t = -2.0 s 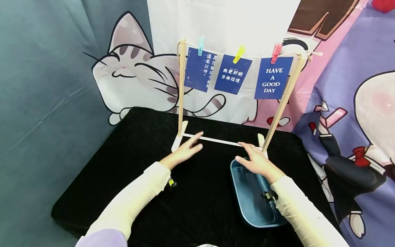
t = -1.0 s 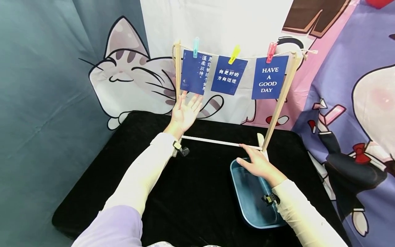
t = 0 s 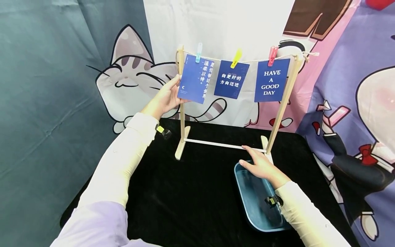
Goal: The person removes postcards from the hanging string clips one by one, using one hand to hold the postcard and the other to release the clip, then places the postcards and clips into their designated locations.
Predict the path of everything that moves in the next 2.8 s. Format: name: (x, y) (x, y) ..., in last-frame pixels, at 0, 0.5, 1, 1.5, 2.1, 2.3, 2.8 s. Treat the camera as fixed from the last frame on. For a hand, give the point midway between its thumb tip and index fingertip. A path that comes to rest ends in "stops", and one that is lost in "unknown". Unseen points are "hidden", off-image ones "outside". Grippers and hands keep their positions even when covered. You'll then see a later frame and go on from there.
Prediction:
right hand: (242, 154) (240, 154) (228, 127) (216, 96) (206, 54) (203, 45) (200, 34)

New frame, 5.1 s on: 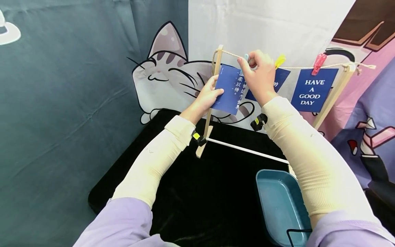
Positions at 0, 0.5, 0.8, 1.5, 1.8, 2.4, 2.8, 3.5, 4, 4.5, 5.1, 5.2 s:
blue postcard with vertical Chinese text: (229, 89) (228, 102) (231, 114) (220, 140) (215, 154) (206, 173) (203, 178) (203, 178) (203, 181) stops
light blue clothespin: (247, 58) (254, 81) (258, 99) (267, 139) (270, 153) (267, 184) (265, 189) (264, 192) (264, 194) stops
left hand: (223, 82) (222, 94) (224, 105) (213, 129) (210, 144) (205, 168) (203, 173) (202, 176) (201, 179) (201, 178) (209, 156) (214, 146)
right hand: (244, 58) (251, 82) (256, 100) (266, 141) (269, 156) (268, 189) (267, 191) (266, 193) (268, 196) (269, 195) (273, 193) (274, 190)

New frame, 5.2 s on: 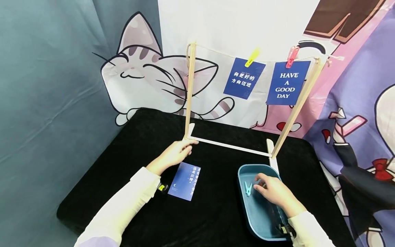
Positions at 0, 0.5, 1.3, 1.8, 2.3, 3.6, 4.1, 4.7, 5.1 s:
left hand: (194, 146) (219, 96) (237, 68) (240, 73) (240, 76) stops
right hand: (255, 185) (257, 180) (258, 181) (258, 182) (257, 174) (259, 84) (267, 56) (262, 47) (256, 53)

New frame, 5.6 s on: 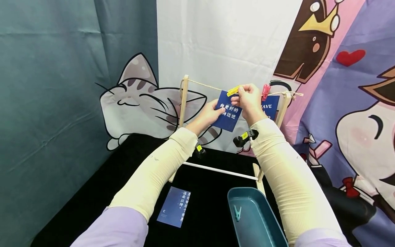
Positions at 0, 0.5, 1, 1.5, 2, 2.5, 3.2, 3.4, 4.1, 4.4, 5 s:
blue postcard with horizontal Chinese text: (228, 111) (228, 111) (226, 112) (219, 118) (214, 129) (205, 143) (187, 174) (183, 181) (177, 193) (176, 196) (175, 200)
yellow clothespin: (233, 91) (235, 88) (235, 88) (236, 95) (240, 117) (243, 141) (246, 167) (247, 175) (246, 195) (246, 203) (246, 205)
left hand: (226, 105) (226, 105) (225, 107) (216, 113) (208, 118) (200, 129) (184, 162) (180, 168) (175, 180) (175, 184) (173, 188)
right hand: (240, 87) (242, 86) (241, 85) (242, 90) (241, 114) (241, 141) (243, 171) (244, 179) (246, 202) (248, 210) (247, 211)

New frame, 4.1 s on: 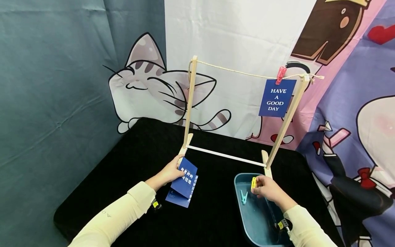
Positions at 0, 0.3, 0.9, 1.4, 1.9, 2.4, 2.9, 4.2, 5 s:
blue postcard with horizontal Chinese text: (185, 178) (184, 180) (184, 183) (184, 184) (184, 183) (185, 183) (185, 186) (189, 186) (189, 186)
yellow clothespin: (254, 183) (254, 190) (253, 192) stops
left hand: (183, 165) (183, 169) (181, 173) (182, 180) (182, 181) (182, 181) (182, 181) (185, 172) (216, 145)
right hand: (253, 190) (255, 197) (254, 198) (253, 198) (252, 198) (252, 198) (252, 199) (255, 190) (260, 166)

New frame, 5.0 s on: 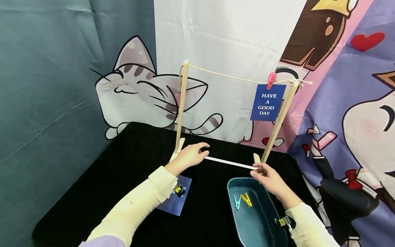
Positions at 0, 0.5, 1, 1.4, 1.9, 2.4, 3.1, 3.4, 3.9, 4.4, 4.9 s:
pink-red clothespin: (271, 81) (271, 81) (271, 81) (271, 81) (271, 81) (271, 81) (271, 81) (270, 82) (270, 83) (268, 84) (263, 78)
left hand: (208, 149) (232, 125) (249, 108) (256, 104) stops
right hand: (252, 170) (254, 168) (257, 171) (260, 177) (262, 179) (264, 156) (275, 91) (278, 71) (273, 72) (271, 75) (271, 70)

